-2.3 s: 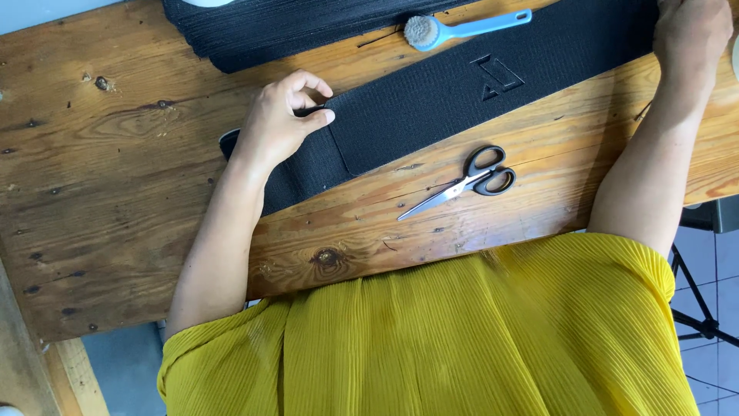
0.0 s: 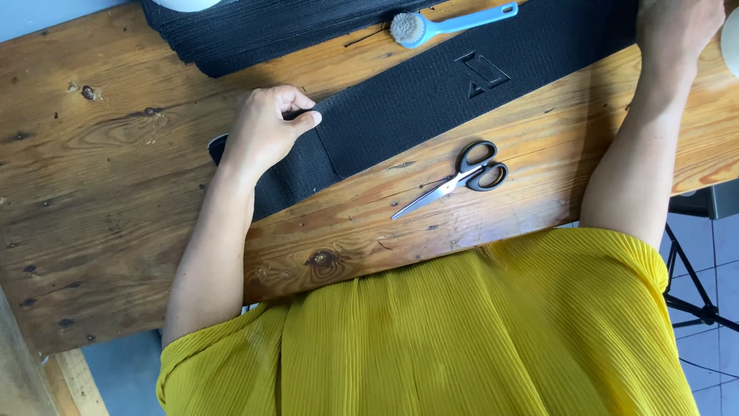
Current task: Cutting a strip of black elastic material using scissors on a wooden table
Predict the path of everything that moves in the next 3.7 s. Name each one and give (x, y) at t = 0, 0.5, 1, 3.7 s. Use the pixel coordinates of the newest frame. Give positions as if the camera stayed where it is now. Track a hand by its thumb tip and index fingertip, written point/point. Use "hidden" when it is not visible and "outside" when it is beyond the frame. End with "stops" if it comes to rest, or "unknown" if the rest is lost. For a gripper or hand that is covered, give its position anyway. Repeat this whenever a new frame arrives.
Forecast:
black elastic strip with logo: (431, 95) (423, 100) (417, 102) (405, 109)
left hand: (314, 117)/(316, 107) (306, 118)/(308, 108) (300, 118)/(302, 110) (285, 118)/(288, 103)

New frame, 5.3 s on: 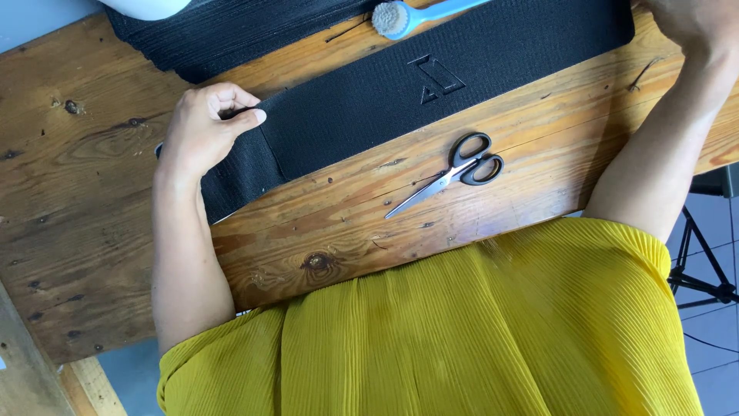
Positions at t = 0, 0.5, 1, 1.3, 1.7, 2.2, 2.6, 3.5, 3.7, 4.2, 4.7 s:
black elastic strip with logo: (386, 102) (387, 100) (390, 99) (403, 98) (427, 91) (436, 90) (441, 91) (447, 94) (447, 93) (428, 96) (424, 101)
left hand: (261, 115)/(263, 103) (261, 118)/(262, 105) (264, 122)/(263, 114) (272, 125)/(272, 118) (297, 126)/(290, 120) (306, 131)/(292, 116) (310, 130)/(302, 121) (323, 135)/(310, 125) (323, 134)/(308, 129) (327, 125)/(310, 124) (327, 124)/(312, 120)

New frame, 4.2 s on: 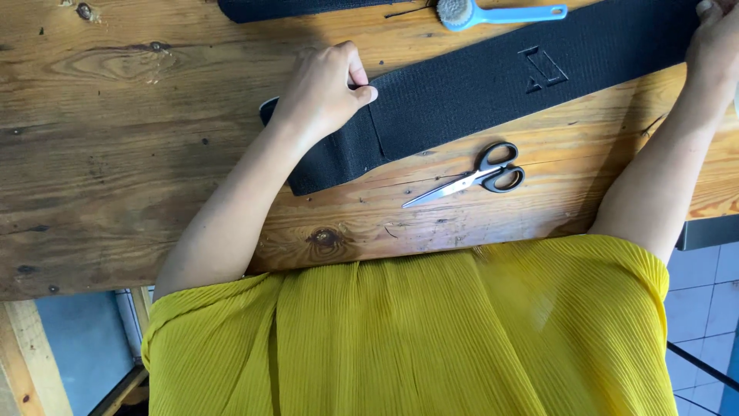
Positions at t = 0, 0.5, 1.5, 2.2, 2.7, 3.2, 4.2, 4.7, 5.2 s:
left hand: (376, 92)/(360, 86) (376, 91)/(363, 83) (373, 94)/(362, 84) (323, 144)/(296, 122) (333, 112)/(346, 74) (370, 97)/(359, 88) stops

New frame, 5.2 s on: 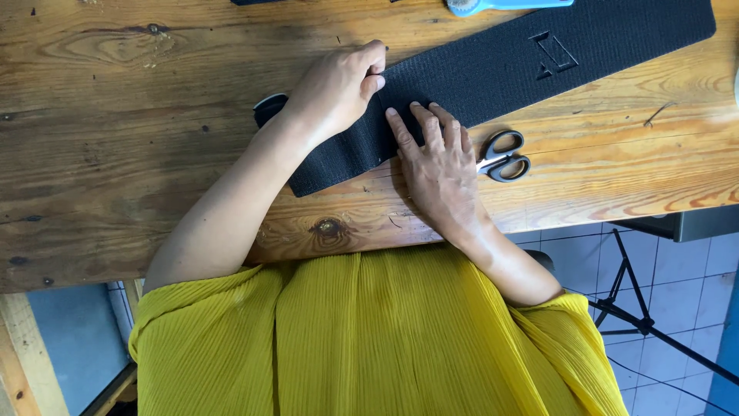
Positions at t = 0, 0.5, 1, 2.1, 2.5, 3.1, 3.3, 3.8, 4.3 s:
black-handled scissors: (482, 165) (482, 165) (482, 165) (471, 170) (478, 166) (472, 209) (463, 222) (441, 222) (420, 195)
right hand: (400, 153)/(390, 110) (421, 145)/(404, 117) (401, 152)/(406, 123) (471, 157)/(473, 142) (507, 171)/(505, 145) (502, 238)/(490, 233) (479, 257)/(475, 260) (472, 248)/(439, 262) (444, 213)/(416, 232)

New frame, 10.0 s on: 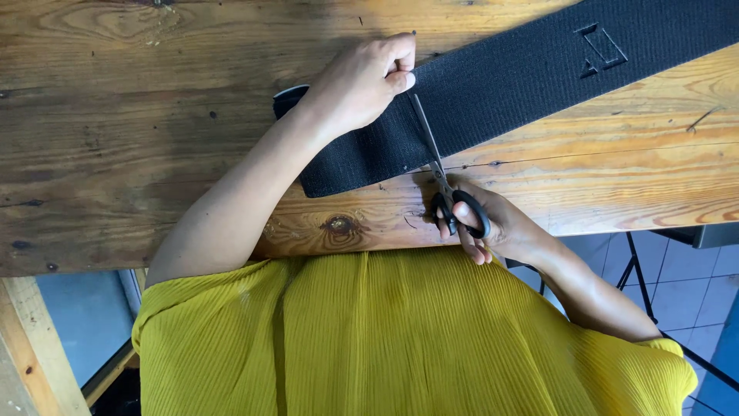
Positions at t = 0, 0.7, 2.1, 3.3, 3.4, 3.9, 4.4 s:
left hand: (406, 76)/(396, 81) (409, 75)/(398, 81) (411, 78)/(397, 83) (420, 75)/(405, 77) (421, 74)/(406, 78) (421, 68)/(405, 75) (421, 67)/(404, 74)
right hand: (459, 207)/(442, 216) (459, 200)/(445, 214) (449, 195)/(438, 206) (449, 199)/(439, 207) (449, 196)/(436, 207) (447, 190)/(433, 204) (453, 185)/(435, 202)

